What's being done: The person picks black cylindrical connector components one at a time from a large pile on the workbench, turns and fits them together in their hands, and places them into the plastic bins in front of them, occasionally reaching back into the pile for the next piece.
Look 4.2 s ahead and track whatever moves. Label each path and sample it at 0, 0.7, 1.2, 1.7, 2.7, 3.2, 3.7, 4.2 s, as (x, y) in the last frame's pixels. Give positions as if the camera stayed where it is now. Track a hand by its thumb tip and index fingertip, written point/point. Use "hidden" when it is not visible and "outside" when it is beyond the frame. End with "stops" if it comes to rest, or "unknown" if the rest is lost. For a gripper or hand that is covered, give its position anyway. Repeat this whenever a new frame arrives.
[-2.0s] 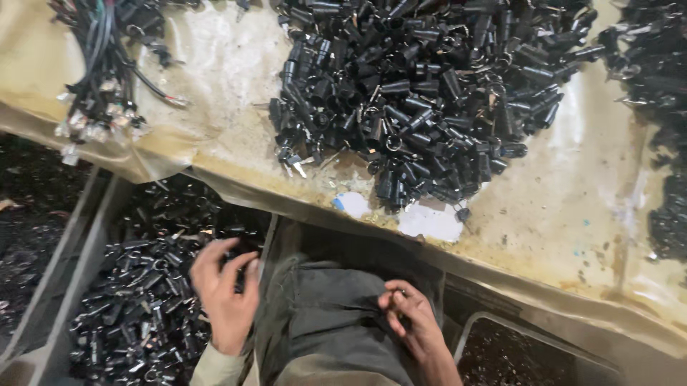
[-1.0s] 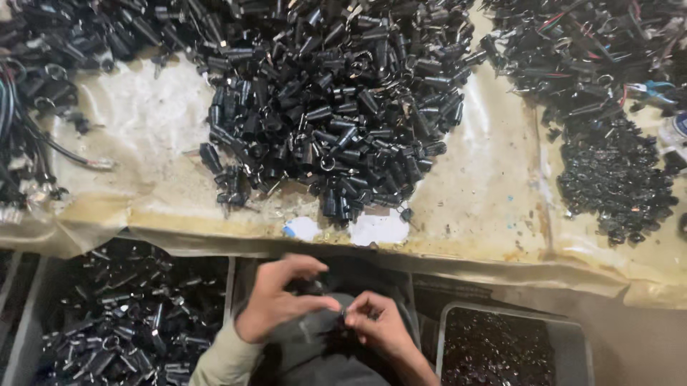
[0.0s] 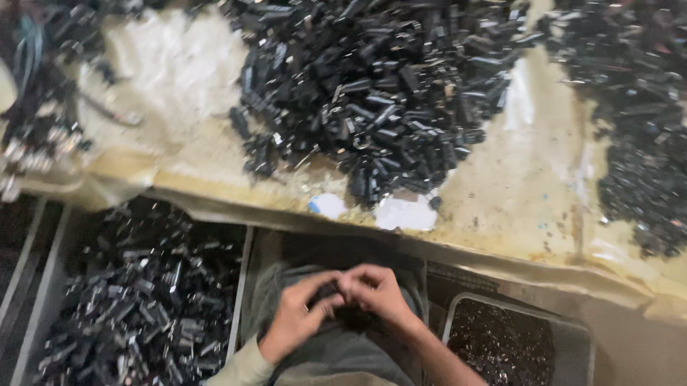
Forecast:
black cylindrical connector with keys: (261, 155) (264, 139) (347, 246) (356, 286) hidden hidden hidden hidden
black cylindrical connector with keys: (239, 123) (239, 123) (239, 123) (239, 123) (239, 123) (244, 126) (249, 160) (324, 250)
handful of small black inserts: (350, 285) (371, 288) (378, 288) (372, 285) (385, 298) (373, 278) (367, 288) (378, 293)
left hand: (332, 293)/(326, 269) (274, 144)/(258, 127) (338, 251)/(346, 227) (362, 301)/(365, 262) (190, 280)/(186, 271) (273, 116)/(241, 116) (267, 156)/(253, 146) (319, 247)/(332, 223)
right hand: (350, 278)/(345, 276) (369, 291)/(363, 278) (382, 290)/(373, 274) (372, 283)/(371, 280) (390, 279)/(374, 279) (369, 281)/(363, 264) (369, 290)/(367, 278) (377, 288)/(381, 286)

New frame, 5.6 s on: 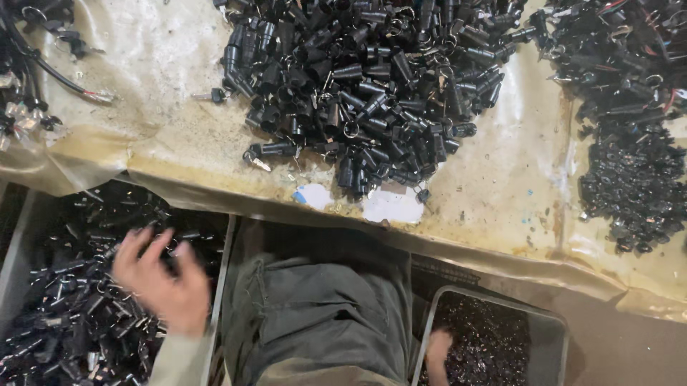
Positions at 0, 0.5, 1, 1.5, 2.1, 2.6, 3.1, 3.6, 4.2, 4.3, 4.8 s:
black cylindrical connector with keys: hidden hidden hidden hidden (271, 82) (271, 72) (318, 126) (334, 268) (333, 280) (334, 285) hidden
handful of small black inserts: hidden hidden hidden hidden hidden (459, 315) (383, 284) (366, 285) (361, 282) (365, 285) (379, 292)
left hand: (187, 244)/(166, 237) (321, 116)/(305, 88) (324, 125)/(307, 95) (321, 126)/(305, 95) (285, 20)/outside (300, 68)/(284, 40) (313, 138)/(322, 99) (349, 284)/(350, 239) (334, 295)/(339, 255) (335, 298)/(340, 259) (209, 267)/(201, 263)
right hand: (440, 310)/(439, 311) (423, 304)/(402, 314) (430, 287)/(409, 296) (429, 276)/(419, 278) (461, 278)/(453, 268) (480, 293)/(473, 283) (394, 276)/(383, 264) (374, 279)/(367, 275) (345, 281)/(345, 274) (346, 286)/(344, 282) (375, 279)/(367, 266)

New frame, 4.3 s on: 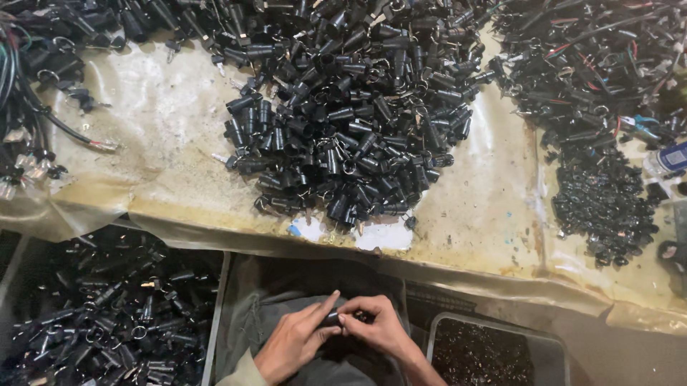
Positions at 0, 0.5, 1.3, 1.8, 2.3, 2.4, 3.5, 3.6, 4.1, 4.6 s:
black cylindrical connector with keys: (250, 165) (250, 165) (229, 155) (347, 316) (333, 306) (330, 308) hidden hidden hidden hidden
black cylindrical connector with keys: (283, 203) (283, 203) (283, 203) (283, 203) (283, 203) (283, 203) (283, 203) (280, 196) (317, 280) (329, 307)
handful of small black inserts: (361, 316) (375, 323) (386, 317) (376, 325) (365, 296) (362, 298) (348, 325) (348, 332) (365, 328) (359, 305)
left hand: (332, 331)/(335, 290) (206, 305)/(198, 301) (249, 165)/(229, 149) (357, 333)/(368, 296) (343, 319)/(338, 276) (340, 319)/(335, 276) (271, 255)/(271, 238) (288, 228)/(290, 205) (317, 286)/(322, 257) (332, 324)/(336, 283)
right hand: (342, 318)/(340, 315) (371, 310)/(361, 297) (396, 300)/(380, 290) (392, 307)/(373, 306) (347, 293)/(355, 293) (343, 296)/(348, 295) (351, 310)/(331, 302) (345, 316)/(328, 307) (370, 318)/(359, 312) (344, 308)/(344, 302)

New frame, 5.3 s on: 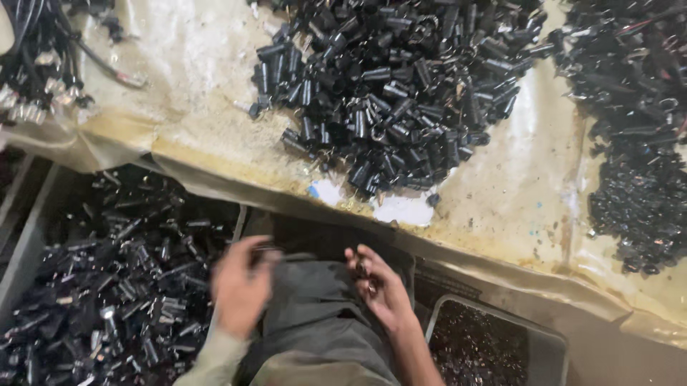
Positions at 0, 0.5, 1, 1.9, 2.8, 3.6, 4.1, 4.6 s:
black cylindrical connector with keys: (294, 142) (294, 142) (282, 150) (344, 298) hidden hidden hidden hidden
black cylindrical connector with keys: (308, 130) (308, 130) (308, 130) (308, 130) (300, 140) (352, 271) (339, 288) hidden
handful of small black inserts: (365, 277) (354, 285) (368, 295) (374, 296) (374, 290) (377, 273) (367, 289) (359, 288)
left hand: (272, 261)/(264, 243) (287, 163)/(280, 130) (302, 173)/(292, 150) (347, 308)/(354, 278) (311, 143)/(292, 120) (351, 286)/(360, 246) (340, 300)/(346, 265) (250, 243)/(245, 236)
right hand: (367, 267)/(359, 257) (355, 281)/(348, 263) (379, 289)/(363, 278) (355, 298)/(353, 296) (382, 269)/(363, 282) (361, 267)/(367, 265) (345, 287)/(343, 286) (352, 284)/(343, 274)

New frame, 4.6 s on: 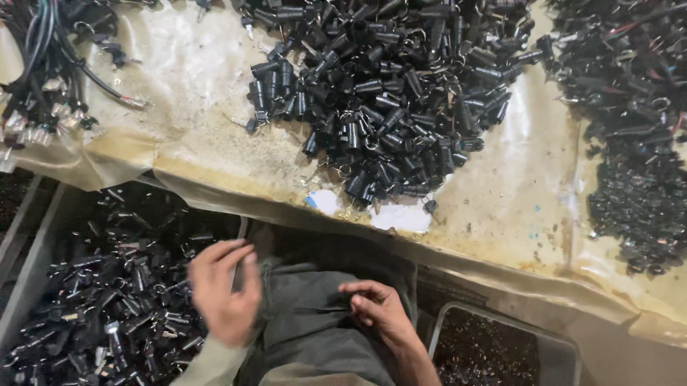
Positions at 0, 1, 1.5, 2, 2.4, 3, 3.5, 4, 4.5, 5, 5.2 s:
black cylindrical connector with keys: (312, 143) (346, 267) (346, 287) (201, 292) hidden hidden hidden hidden hidden hidden hidden
black cylindrical connector with keys: hidden (358, 184) (358, 184) (358, 184) (358, 184) (336, 156) (354, 280) (343, 302) hidden hidden hidden
handful of small black inserts: (362, 297) (374, 278) (377, 296) (358, 298) (339, 292) (359, 292) (369, 280) (368, 299) hidden hidden hidden
left hand: (250, 255)/(245, 247) (354, 283)/(365, 239) (347, 302)/(354, 258) (222, 277)/(212, 270) (351, 210)/(343, 186) (356, 176)/(350, 149) (357, 300)/(366, 257) (347, 316)/(354, 275) (223, 287)/(218, 285) (290, 176)/(276, 159) (315, 136)/(291, 108)
right hand: (354, 293)/(345, 284) (373, 281)/(376, 273) (363, 288)/(364, 281) (365, 293)/(355, 286) (348, 294)/(334, 283) (364, 293)/(362, 283) (369, 282)/(372, 278) (355, 303)/(354, 303) (403, 290)/(405, 282) (419, 321)/(420, 317) (418, 317)/(418, 312)

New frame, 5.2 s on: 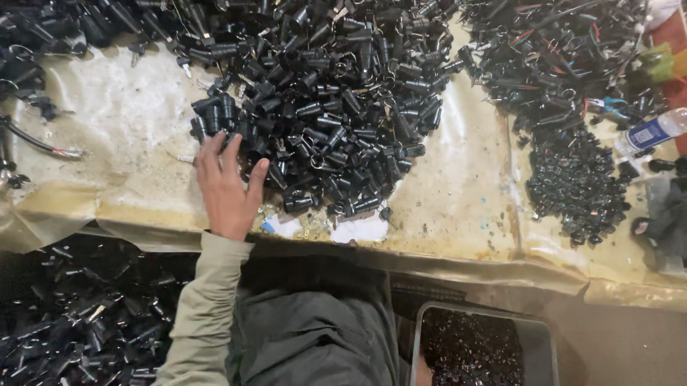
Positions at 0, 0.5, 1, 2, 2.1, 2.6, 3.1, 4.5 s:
black cylindrical connector with keys: hidden hidden hidden (239, 154) (237, 158) (237, 179) hidden (211, 205)
black cylindrical connector with keys: hidden hidden hidden (226, 135) (226, 135) (226, 135) (221, 158) (325, 313)
handful of small black inserts: hidden hidden hidden (430, 342) (434, 343) (406, 328) (385, 323) (364, 308)
left hand: (263, 163)/(236, 139) (259, 166)/(241, 151) (259, 168)/(242, 155) (254, 153)/(239, 128) (253, 159)/(238, 134) (255, 166)/(244, 168) (234, 162)/(218, 136) (343, 339)/(347, 300)
right hand: (397, 324)/(397, 319) (395, 324)/(393, 317) (403, 324)/(398, 321) (435, 308)/(434, 296) (444, 307)/(440, 299) (418, 307)/(399, 298) (393, 304)/(374, 299) (370, 302)/(363, 300)

